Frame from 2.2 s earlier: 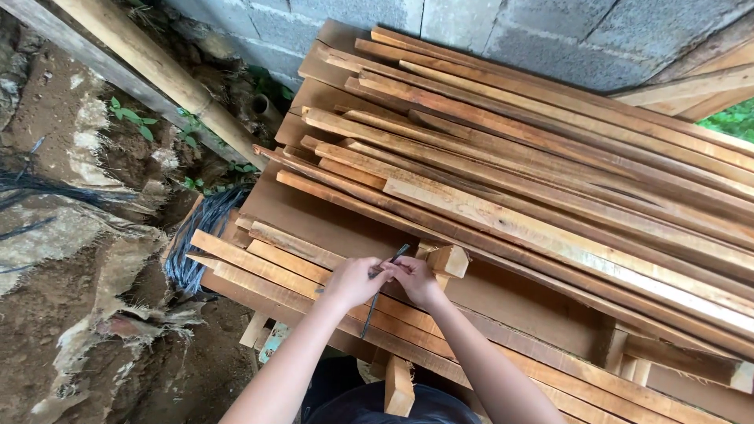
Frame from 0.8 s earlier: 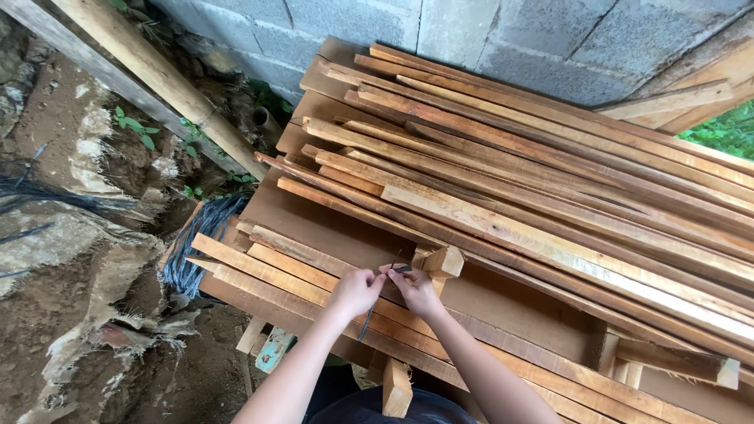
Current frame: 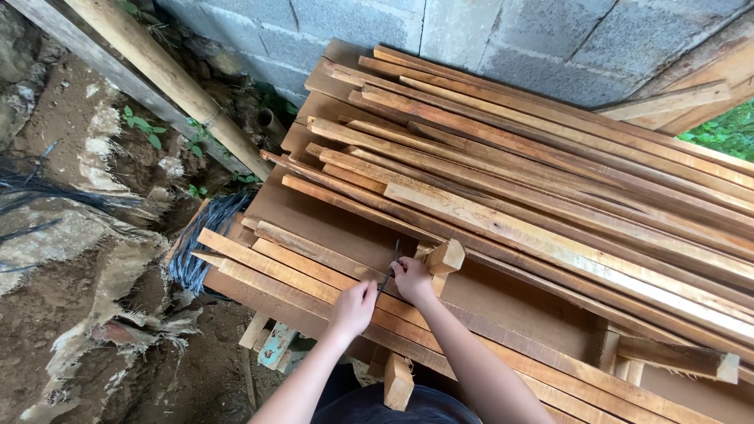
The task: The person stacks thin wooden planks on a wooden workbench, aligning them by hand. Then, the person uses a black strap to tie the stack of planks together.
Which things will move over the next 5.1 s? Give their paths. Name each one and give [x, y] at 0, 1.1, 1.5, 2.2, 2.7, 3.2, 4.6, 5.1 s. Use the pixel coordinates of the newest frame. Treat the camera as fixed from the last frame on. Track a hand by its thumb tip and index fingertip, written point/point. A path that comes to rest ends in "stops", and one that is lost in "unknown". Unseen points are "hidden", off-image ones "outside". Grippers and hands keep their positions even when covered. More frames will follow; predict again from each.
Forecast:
left hand: [376, 285]/[374, 302] [384, 280]/[392, 294] [373, 286]/[374, 292] [378, 286]/[377, 305] [377, 290]/[380, 305] [373, 285]/[378, 302] stops

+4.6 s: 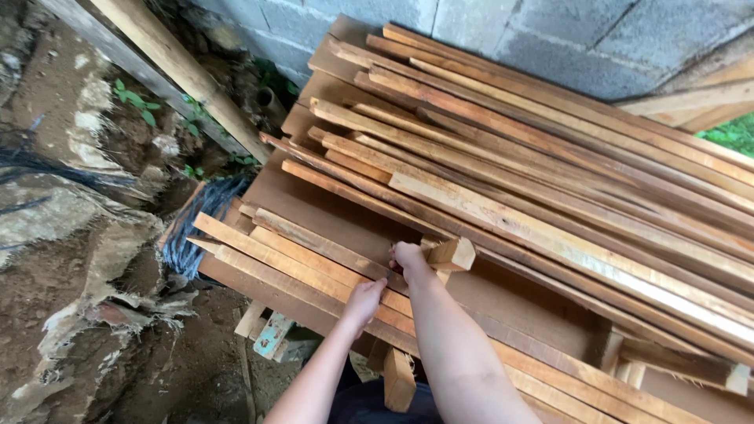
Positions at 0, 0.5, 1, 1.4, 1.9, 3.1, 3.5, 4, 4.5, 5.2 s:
left hand: [388, 282]/[388, 293] [383, 282]/[388, 287] [384, 285]/[386, 293] [385, 284]/[384, 302] [390, 282]/[389, 299] [361, 292]/[371, 288] [361, 329]/[357, 354] [356, 335]/[355, 354] [346, 236]/[337, 245] [389, 254]/[395, 259]
right hand: [398, 247]/[392, 250] [401, 245]/[392, 249] [394, 238]/[395, 246] [401, 258]/[394, 268] [399, 248]/[394, 261] [402, 245]/[393, 254] [398, 246]/[392, 256] [404, 243]/[396, 257] [392, 251]/[394, 253] [399, 249]/[396, 260]

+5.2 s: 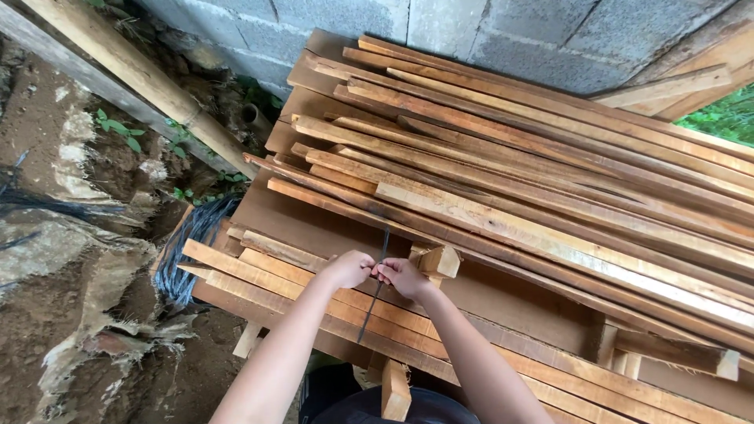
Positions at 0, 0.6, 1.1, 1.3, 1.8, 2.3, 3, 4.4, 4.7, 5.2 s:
left hand: [369, 271]/[376, 275] [366, 279]/[367, 278] [375, 274]/[377, 275] [370, 271]/[373, 274] [375, 273]/[375, 275] [377, 274]/[376, 275] [379, 275]/[378, 275] [373, 261]/[368, 260] [383, 273]/[380, 275] [381, 273]/[378, 275]
right hand: [377, 267]/[375, 278] [380, 269]/[378, 273] [379, 268]/[380, 273] [381, 273]/[385, 260] [385, 273]/[381, 273] [382, 281]/[386, 276] [381, 284]/[388, 285] [380, 266]/[383, 265] [389, 249]/[383, 254] [387, 243]/[380, 251]

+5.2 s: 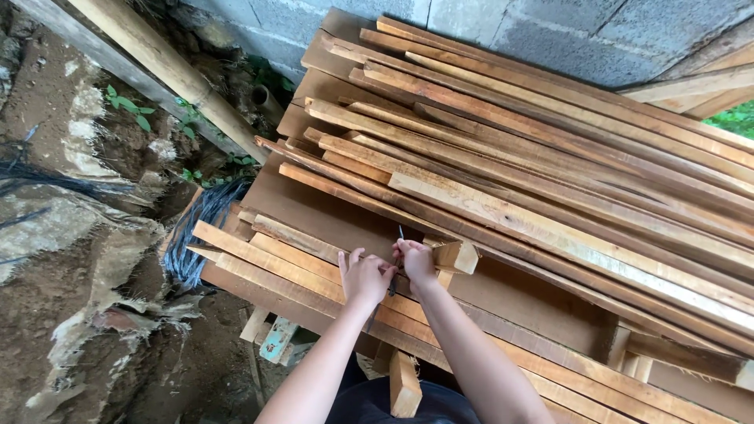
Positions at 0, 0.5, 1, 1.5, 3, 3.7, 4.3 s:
black strap: [395, 273] [383, 286] stops
left hand: [393, 270]/[389, 271] [344, 323]/[347, 340] [360, 308]/[362, 311] [360, 310]/[367, 309] [342, 298]/[338, 320] [342, 298]/[336, 307] [343, 291]/[323, 316]
right hand: [399, 239]/[392, 246] [381, 293]/[395, 286] [363, 296]/[397, 296] [363, 298]/[382, 284] [361, 293]/[387, 283] [356, 278]/[380, 286] [369, 268]/[381, 252]

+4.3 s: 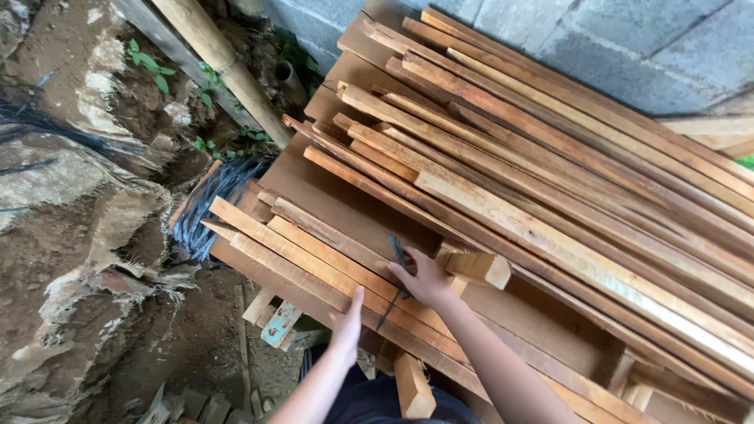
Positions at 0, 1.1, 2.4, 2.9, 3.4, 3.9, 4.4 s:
bundle of thin wooden planks: [449, 336] [464, 350] [439, 335] stops
left hand: [361, 287]/[333, 309] [365, 295]/[308, 280] [205, 264]/[212, 259] [215, 238]/[216, 231] [217, 242]/[219, 240] [218, 239]/[215, 238] [227, 244]/[226, 243]
right hand: [390, 267]/[402, 252] [395, 300]/[418, 273] [229, 287]/[234, 266] [233, 252]/[227, 236] [227, 255]/[228, 248] [219, 254]/[228, 255] [212, 255]/[221, 257]

